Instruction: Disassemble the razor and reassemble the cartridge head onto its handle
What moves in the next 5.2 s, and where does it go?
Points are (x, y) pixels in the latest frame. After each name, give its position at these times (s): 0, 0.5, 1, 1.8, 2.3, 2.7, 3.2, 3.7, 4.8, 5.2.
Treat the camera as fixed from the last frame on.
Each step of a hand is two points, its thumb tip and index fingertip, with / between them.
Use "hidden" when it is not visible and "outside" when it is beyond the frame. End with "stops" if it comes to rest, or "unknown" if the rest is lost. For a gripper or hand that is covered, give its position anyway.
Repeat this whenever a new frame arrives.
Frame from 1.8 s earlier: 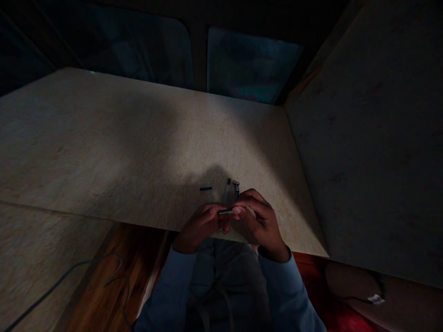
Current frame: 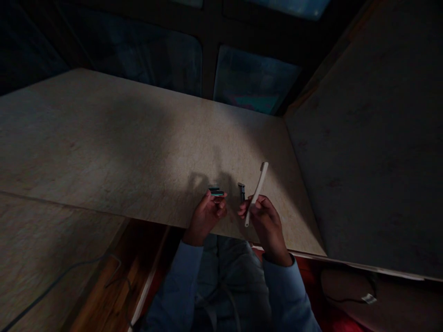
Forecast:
black razor cartridge with green strip: (217, 194) (229, 195) (230, 197) (233, 198) (234, 196) (233, 196) (233, 199) (235, 200) (234, 196) (233, 196)
white toothbrush: (257, 194) (249, 203) (251, 212) (253, 212) (245, 215) (244, 215) (252, 211) (265, 208) (282, 203) (281, 203)
left hand: (212, 190)/(225, 196) (223, 192)/(238, 195) (227, 192)/(237, 200) (229, 199)/(237, 198) (229, 199)/(238, 197) (228, 199)/(238, 197) (230, 201)/(240, 201) (231, 202)/(241, 200) (229, 197)/(236, 198) (229, 198)/(237, 198)
right hand: (253, 206)/(248, 202) (247, 213)/(239, 212) (246, 219)/(237, 213) (249, 218)/(242, 211) (245, 221)/(237, 214) (244, 222)/(235, 216) (249, 219)/(242, 213) (264, 214)/(257, 210) (283, 207)/(281, 201) (281, 207)/(280, 201)

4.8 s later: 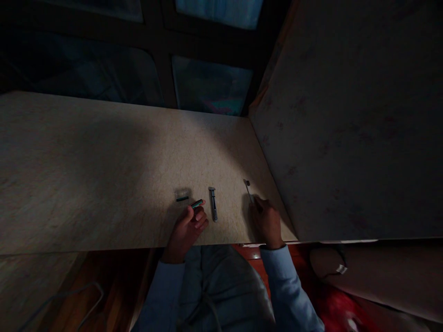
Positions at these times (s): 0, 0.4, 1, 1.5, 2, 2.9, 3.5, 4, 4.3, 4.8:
black razor cartridge with green strip: (197, 204) (197, 204) (201, 214) (206, 216) (209, 219) (222, 214) (270, 199) (270, 201) stops
left hand: (194, 206)/(204, 204) (193, 206)/(204, 204) (195, 217)/(205, 209) (201, 222)/(206, 213) (206, 224)/(206, 216) (205, 220)/(215, 213) (203, 215)/(212, 209) stops
right hand: (254, 204)/(254, 198) (250, 203)/(252, 197) (205, 227)/(209, 208) (203, 226)/(205, 208) (209, 229)/(206, 210) (223, 223)/(222, 206) (276, 206)/(266, 197) (270, 212)/(265, 201) (252, 214)/(254, 209) (255, 214)/(257, 206)

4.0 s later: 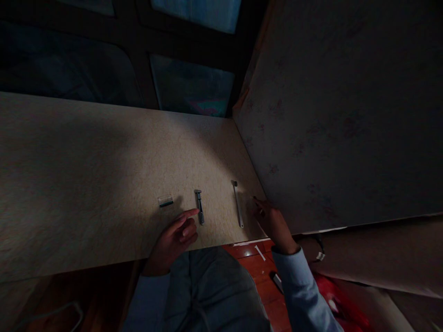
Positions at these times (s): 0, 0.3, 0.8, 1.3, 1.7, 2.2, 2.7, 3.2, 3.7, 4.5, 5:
black razor cartridge with green strip: (166, 204) (166, 204) (166, 204) (166, 204) (167, 205) (171, 207) (169, 210) (170, 211) (172, 208) (232, 232) (247, 232)
clear plastic cartridge case: (165, 201) (165, 201) (165, 201) (165, 201) (167, 204) (171, 205) (166, 210) (167, 211) (169, 210) (235, 195) (250, 206)
left hand: (188, 220)/(197, 213) (187, 218)/(197, 213) (186, 217)/(195, 212) (165, 214)/(162, 207) (168, 213)/(159, 194) (174, 215)/(169, 197) (176, 217)/(169, 200) (177, 218)/(171, 200) (178, 217)/(171, 200) (235, 205)/(235, 186) (254, 217)/(251, 202)
right hand: (256, 211)/(251, 200) (239, 213)/(240, 208) (242, 213)/(243, 206) (224, 231)/(220, 227) (212, 221)/(207, 219) (198, 219)/(194, 216) (176, 212)/(169, 209) (175, 213)/(173, 214) (177, 209)/(174, 210) (238, 236)/(235, 236) (251, 236)/(249, 234)

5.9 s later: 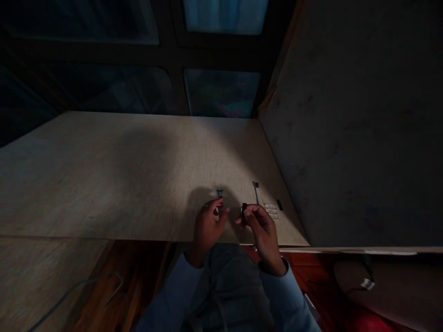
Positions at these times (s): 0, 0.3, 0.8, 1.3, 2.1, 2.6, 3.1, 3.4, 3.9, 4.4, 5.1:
black razor cartridge with green strip: (244, 211) (242, 206) (238, 198) (227, 204) (224, 215) (236, 203) (228, 199) (227, 207) (234, 209) (233, 209) (238, 210)
silver and black razor handle: (220, 200) (220, 201) (217, 204) (216, 201) (218, 205) (219, 208) (217, 209) (221, 212) (226, 215) (228, 214) (233, 214)
left hand: (225, 209)/(223, 200) (225, 203)/(219, 196) (220, 202)/(218, 198) (223, 201)/(224, 204) (224, 208)/(226, 212) (212, 196)/(232, 206) (216, 201)/(221, 214) (218, 205)/(225, 216) (223, 212)/(226, 224) (225, 212)/(227, 225) (229, 214)/(229, 227)
right hand: (247, 210)/(244, 213) (244, 204)/(243, 209) (242, 200)/(241, 203) (228, 207)/(228, 208) (223, 228)/(220, 206) (231, 210)/(236, 198) (225, 208)/(228, 194) (226, 217)/(226, 200) (232, 221)/(233, 200) (233, 220)/(233, 200) (237, 222)/(236, 202)

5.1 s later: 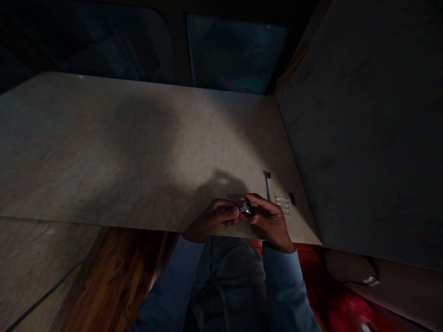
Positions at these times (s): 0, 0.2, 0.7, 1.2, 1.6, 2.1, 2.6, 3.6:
black razor cartridge with green strip: (249, 207) (251, 208) (253, 210) (254, 210) (245, 214) (246, 212) (247, 208) (242, 188)
silver and black razor handle: (242, 209) (244, 210) (247, 211) (249, 211) (241, 216) (241, 214) (241, 211) (233, 209)
left hand: (239, 211)/(236, 222) (242, 213)/(240, 221) (246, 214)/(241, 225) (247, 215)/(240, 226) (236, 219)/(235, 227) (235, 219)/(236, 226) (237, 214)/(235, 225) (236, 206)/(235, 200)
right hand: (248, 221)/(248, 197) (249, 222)/(249, 198) (251, 222)/(251, 201) (252, 221)/(251, 201) (246, 231)/(242, 204) (248, 224)/(243, 203) (249, 218)/(245, 199) (259, 219)/(255, 210)

